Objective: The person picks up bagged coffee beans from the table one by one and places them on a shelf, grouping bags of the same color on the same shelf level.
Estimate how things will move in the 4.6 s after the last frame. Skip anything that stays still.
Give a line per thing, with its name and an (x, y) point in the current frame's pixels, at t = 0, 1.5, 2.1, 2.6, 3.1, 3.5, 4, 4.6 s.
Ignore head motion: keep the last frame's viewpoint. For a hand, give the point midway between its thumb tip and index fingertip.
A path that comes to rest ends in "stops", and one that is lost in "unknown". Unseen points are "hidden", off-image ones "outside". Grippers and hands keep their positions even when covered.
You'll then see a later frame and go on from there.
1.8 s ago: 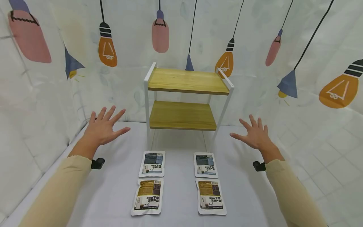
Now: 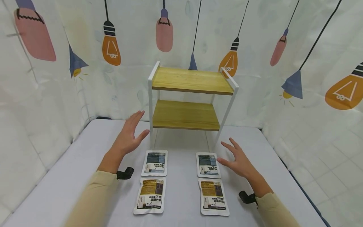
left hand: (140, 123) (144, 116) stops
right hand: (215, 153) (203, 162) stops

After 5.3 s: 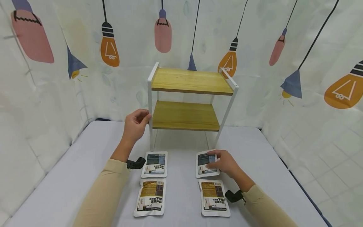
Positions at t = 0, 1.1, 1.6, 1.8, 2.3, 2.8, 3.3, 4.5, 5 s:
blue-label coffee bag: (208, 164) (208, 163) (208, 162) (208, 161) (208, 158) (209, 154) (211, 147) (215, 130) (216, 121)
right hand: (201, 162) (202, 161) (203, 159) (203, 158) (204, 155) (205, 151) (208, 143) (213, 125) (214, 117)

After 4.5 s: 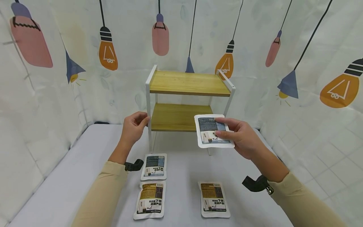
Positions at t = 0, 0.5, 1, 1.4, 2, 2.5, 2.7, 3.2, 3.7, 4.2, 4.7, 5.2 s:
blue-label coffee bag: (213, 131) (214, 122) (214, 114) (214, 108) (213, 102) (214, 99) (214, 99) (213, 97) (213, 95) (212, 93) (212, 90) (211, 88)
right hand: (211, 126) (212, 118) (212, 108) (213, 102) (212, 96) (212, 95) (213, 95) (213, 96) (212, 95) (213, 92) stops

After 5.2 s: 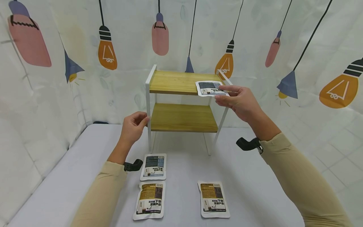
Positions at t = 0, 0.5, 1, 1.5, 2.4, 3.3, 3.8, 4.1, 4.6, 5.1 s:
right hand: (212, 90) (211, 90) (212, 89) (213, 89) (211, 89) (211, 90) (214, 94) (213, 99) (206, 119) (194, 134)

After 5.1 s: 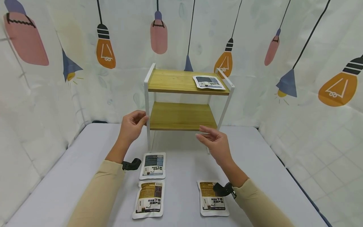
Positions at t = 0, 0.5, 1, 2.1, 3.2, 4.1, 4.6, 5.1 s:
right hand: (193, 133) (179, 144) (164, 152) (150, 165) (146, 163) stops

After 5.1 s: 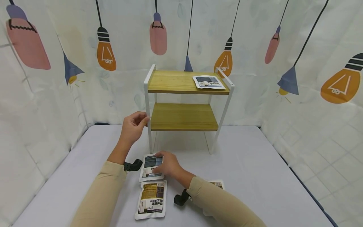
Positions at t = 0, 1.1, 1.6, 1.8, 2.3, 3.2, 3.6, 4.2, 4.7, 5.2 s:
blue-label coffee bag: (153, 167) (154, 166) (154, 166) (154, 167) (155, 166) (164, 164) (165, 163) (165, 161) (166, 161) (167, 157)
right hand: (147, 165) (148, 166) (148, 165) (148, 165) (150, 165) (158, 163) (160, 162) (161, 160) (162, 158) (163, 155)

